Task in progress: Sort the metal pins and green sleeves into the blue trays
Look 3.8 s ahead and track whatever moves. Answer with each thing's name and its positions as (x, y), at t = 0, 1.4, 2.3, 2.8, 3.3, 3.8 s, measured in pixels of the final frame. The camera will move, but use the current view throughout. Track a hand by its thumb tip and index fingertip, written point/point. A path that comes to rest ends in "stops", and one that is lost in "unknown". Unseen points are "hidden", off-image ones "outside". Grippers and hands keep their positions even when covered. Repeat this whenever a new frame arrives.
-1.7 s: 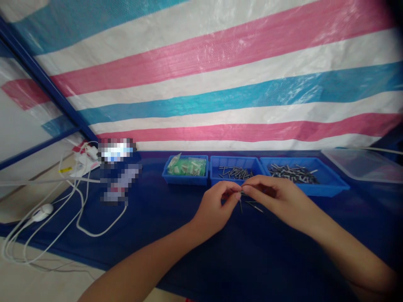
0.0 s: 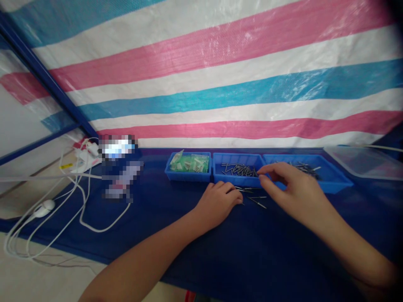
left hand: (242, 201)/(241, 201) (249, 194)/(247, 199) (249, 198)/(249, 200) (246, 195)/(246, 194) (238, 187)/(237, 188) (256, 224)/(261, 211)
right hand: (261, 177)/(258, 175) (243, 188)/(244, 194) (243, 189)/(243, 196) (241, 189)/(240, 192) (243, 189)/(239, 191) (300, 160)/(309, 154)

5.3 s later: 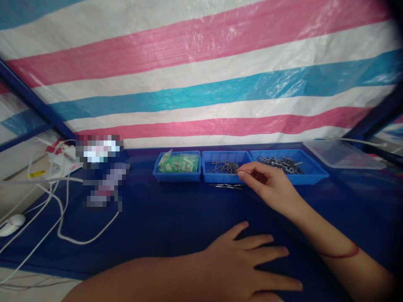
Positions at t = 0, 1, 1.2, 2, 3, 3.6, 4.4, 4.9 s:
left hand: outside/(305, 295) (222, 182)/(223, 181) (222, 183)/(224, 180) (254, 248)/(254, 238) (224, 190)/(225, 184) (226, 189)/(227, 188) (222, 191)/(223, 186) (223, 202)/(225, 190)
right hand: (239, 174)/(237, 174) (227, 185)/(223, 183) (229, 182)/(226, 183) (276, 153)/(279, 149) (229, 193)/(225, 196) (226, 193)/(224, 196) (262, 162)/(260, 165) (260, 166)/(259, 165)

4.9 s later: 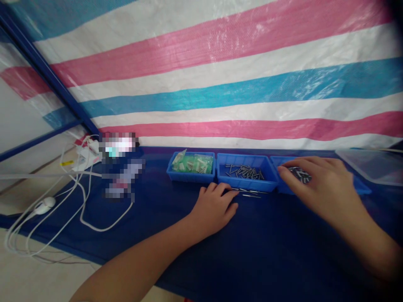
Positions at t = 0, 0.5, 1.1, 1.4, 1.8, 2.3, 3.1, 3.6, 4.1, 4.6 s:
left hand: (238, 205)/(240, 194) (236, 201)/(240, 202) (244, 196)/(243, 180) (241, 192)/(241, 191) (245, 196)/(248, 193) (242, 193)/(240, 183) (319, 277)/(319, 262) (268, 234)/(271, 225) (247, 211)/(249, 198) (247, 211)/(248, 198)
right hand: (283, 171)/(281, 170) (255, 187)/(256, 188) (244, 199)/(239, 204) (239, 197)/(240, 206) (244, 189)/(243, 191) (246, 189)/(243, 192) (289, 167)/(288, 159) (290, 168)/(284, 169) (254, 204)/(249, 201) (259, 204)/(249, 201)

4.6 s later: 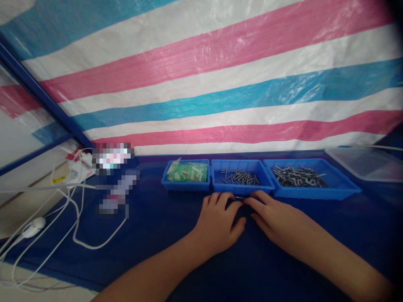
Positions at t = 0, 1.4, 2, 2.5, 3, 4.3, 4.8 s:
thin metal pin: hidden hidden hidden hidden (244, 205) (254, 177) hidden
left hand: (244, 220)/(245, 206) (229, 193)/(232, 190) (233, 195)/(232, 197) (246, 210)/(252, 200) (236, 204)/(240, 207) (242, 208)/(243, 207) (253, 219)/(260, 208)
right hand: (256, 211)/(246, 208) (241, 195)/(238, 197) (244, 195)/(239, 195) (302, 163)/(302, 158) (247, 207)/(245, 207) (267, 183)/(262, 185) (285, 168)/(284, 158)

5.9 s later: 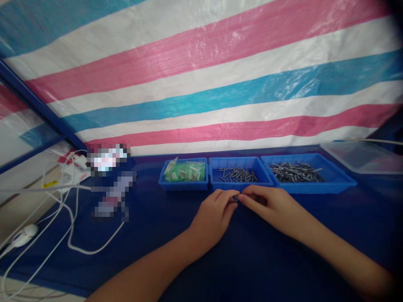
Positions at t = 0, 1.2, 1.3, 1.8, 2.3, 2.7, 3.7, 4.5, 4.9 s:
thin metal pin: (236, 197) (277, 157) (294, 150) hidden hidden hidden hidden hidden hidden
thin metal pin: hidden (236, 204) (238, 205) (237, 200) (239, 195) (239, 194) hidden hidden hidden
left hand: (236, 206)/(242, 195) (244, 210)/(244, 196) (244, 212)/(249, 198) (238, 208)/(244, 206) (239, 198)/(243, 192) (242, 200)/(240, 190) (255, 210)/(257, 209) (241, 211)/(244, 207) (182, 192)/(184, 185)
right hand: (240, 196)/(242, 205) (289, 166)/(288, 172) (303, 160)/(306, 165) (265, 183)/(261, 181) (243, 200)/(243, 205) (245, 194)/(243, 199) (302, 160)/(306, 171) (234, 228)/(243, 239) (232, 228)/(248, 239)

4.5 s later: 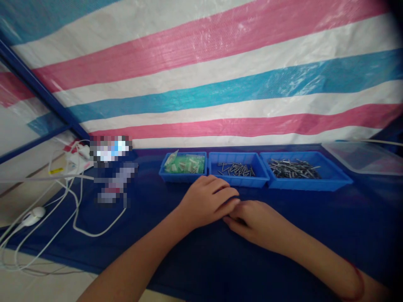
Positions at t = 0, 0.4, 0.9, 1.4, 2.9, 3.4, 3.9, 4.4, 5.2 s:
small blue plastic tray: (183, 168) (183, 171) (184, 210) (247, 207) (226, 170) (168, 168) stops
pile of green plastic sleeves: (184, 163) (184, 167) (184, 207) (229, 204) (258, 217) (258, 217) (255, 215) (254, 218) (260, 222)
left hand: (236, 201)/(239, 198) (180, 183)/(182, 177) (181, 229)/(177, 197) (230, 235)/(220, 189) (212, 211)/(209, 192) (172, 181)/(178, 173) (247, 246)/(243, 200) (266, 254)/(254, 201) (250, 238)/(243, 210)
right hand: (229, 218)/(236, 228) (226, 217)/(240, 229) (208, 241)/(211, 188) (258, 227)/(259, 179) unknown

